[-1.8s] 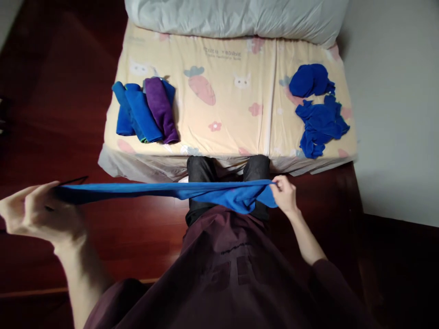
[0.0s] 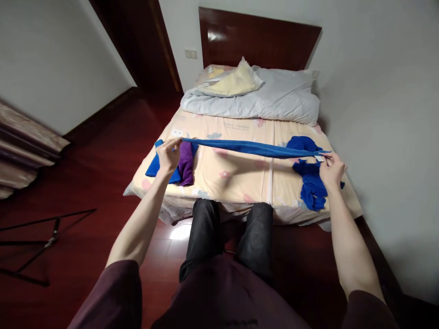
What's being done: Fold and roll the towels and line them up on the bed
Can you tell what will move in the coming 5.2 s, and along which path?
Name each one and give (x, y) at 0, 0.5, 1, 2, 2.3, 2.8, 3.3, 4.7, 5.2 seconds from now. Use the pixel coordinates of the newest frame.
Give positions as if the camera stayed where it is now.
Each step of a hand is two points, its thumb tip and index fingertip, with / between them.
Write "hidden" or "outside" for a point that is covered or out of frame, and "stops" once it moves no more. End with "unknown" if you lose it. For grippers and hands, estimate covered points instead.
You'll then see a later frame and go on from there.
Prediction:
blue towel: (248, 148) (244, 174) (246, 178) (241, 179) (242, 177) (242, 176) (246, 178) stops
left hand: (179, 142)/(183, 140) (196, 187)/(197, 189) (201, 193)/(199, 195) (227, 187)/(229, 177) (227, 187)/(229, 177) (227, 188)/(229, 177) (227, 188)/(229, 178) (218, 183)/(218, 175) (217, 184)/(216, 176)
right hand: (322, 159)/(319, 155) (292, 196)/(291, 196) (296, 205)/(293, 203) (303, 172)/(305, 173) (287, 167)/(290, 167) (286, 165)/(288, 166) (279, 171)/(280, 166) (284, 192)/(287, 184) (283, 193)/(287, 184)

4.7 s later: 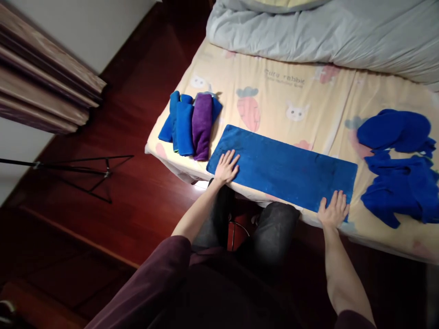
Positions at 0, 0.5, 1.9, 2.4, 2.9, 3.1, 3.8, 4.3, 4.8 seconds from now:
left hand: (238, 166)/(240, 155) (236, 169)/(237, 156) (233, 138)/(231, 126) (223, 165)/(221, 152) (213, 188)/(212, 179) (215, 190)/(212, 181) (208, 186)/(206, 179) (214, 185)/(212, 178) (256, 183)/(260, 178)
right hand: (325, 200)/(337, 190) (324, 200)/(336, 190) (324, 163)/(333, 155) (329, 204)/(337, 193) (301, 217)/(304, 210) (263, 222)/(264, 218) (271, 194)/(268, 196) (268, 192)/(268, 194) (271, 194)/(271, 195)

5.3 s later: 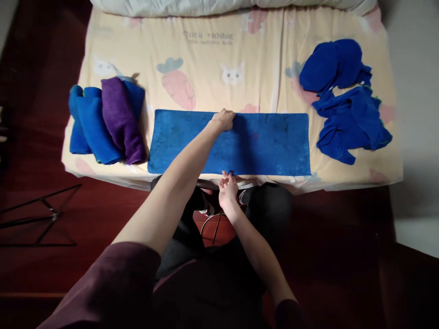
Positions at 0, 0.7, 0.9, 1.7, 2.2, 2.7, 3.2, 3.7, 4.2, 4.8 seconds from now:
blue towel: (230, 143) (230, 142) (230, 142) (225, 153) (250, 119) (227, 124) (195, 208) (185, 129) (196, 135) (206, 139)
left hand: (230, 125)/(235, 120) (239, 116)/(236, 110) (242, 111)/(238, 110) (213, 73)/(220, 69) unknown
right hand: (230, 173)/(230, 174) (230, 173)/(228, 173) (230, 175)/(228, 173) (261, 197)/(256, 200) unknown

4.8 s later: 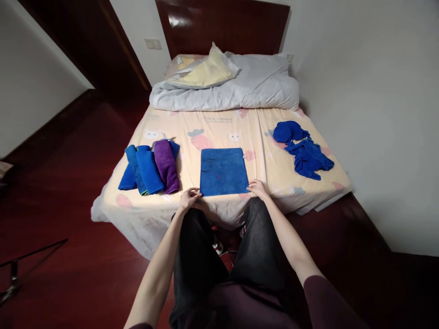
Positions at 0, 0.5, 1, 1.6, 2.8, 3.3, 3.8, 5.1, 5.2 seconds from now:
left hand: (203, 194)/(199, 190) (202, 194)/(198, 192) (203, 197)/(199, 192) (203, 198)/(198, 192) (199, 192)/(198, 193) (206, 169)/(201, 167) (205, 154)/(204, 152) unknown
right hand: (245, 189)/(250, 185) (247, 191)/(252, 188) (246, 195)/(251, 189) (246, 194)/(249, 187) (245, 187)/(250, 185) (239, 163)/(245, 161) (237, 151)/(240, 152) (236, 144)/(238, 145) (237, 144)/(237, 143)

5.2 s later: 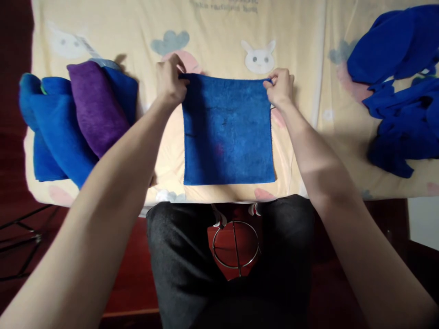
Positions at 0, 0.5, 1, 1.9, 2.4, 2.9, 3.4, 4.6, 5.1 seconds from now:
blue towel: (228, 130) (228, 133) (228, 133) (228, 133) (229, 137) (226, 144) (227, 144) (226, 145) (225, 150)
left hand: (192, 85)/(184, 73) (220, 111)/(211, 94) (214, 175)/(207, 152) (191, 187)/(189, 178) (194, 181)/(192, 178) (191, 188)/(184, 188) (189, 185)/(190, 176) (180, 189)/(183, 180) (179, 183)/(179, 179)
right hand: (264, 82)/(265, 80) (237, 110)/(238, 96) (249, 167)/(252, 145) (272, 184)/(273, 180) (269, 183)/(271, 181) (264, 187)/(272, 187) (265, 193)/(266, 185) (269, 182)/(270, 178) (265, 181)/(269, 181)

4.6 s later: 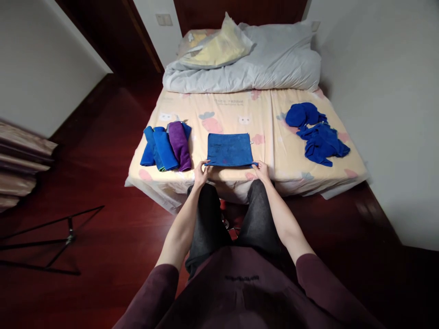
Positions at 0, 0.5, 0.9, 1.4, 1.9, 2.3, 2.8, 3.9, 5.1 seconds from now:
blue towel: (230, 150) (229, 154) (228, 157) (228, 157) (228, 158) (228, 157) (228, 156) (228, 160) (228, 161)
left hand: (208, 166)/(209, 163) (206, 166)/(206, 166) (206, 170)/(205, 171) (207, 171)/(205, 172) (205, 171)/(204, 169) (213, 179)/(213, 170) (207, 177)/(213, 169) (205, 169)/(205, 168) (206, 169)/(205, 169)
right hand: (251, 164)/(252, 163) (249, 164)/(251, 166) (247, 168)/(252, 170) (248, 170)/(252, 169) (250, 169)/(252, 167) (244, 177)/(242, 171) (250, 174)/(244, 168) (245, 167)/(248, 166) (249, 168)/(250, 169)

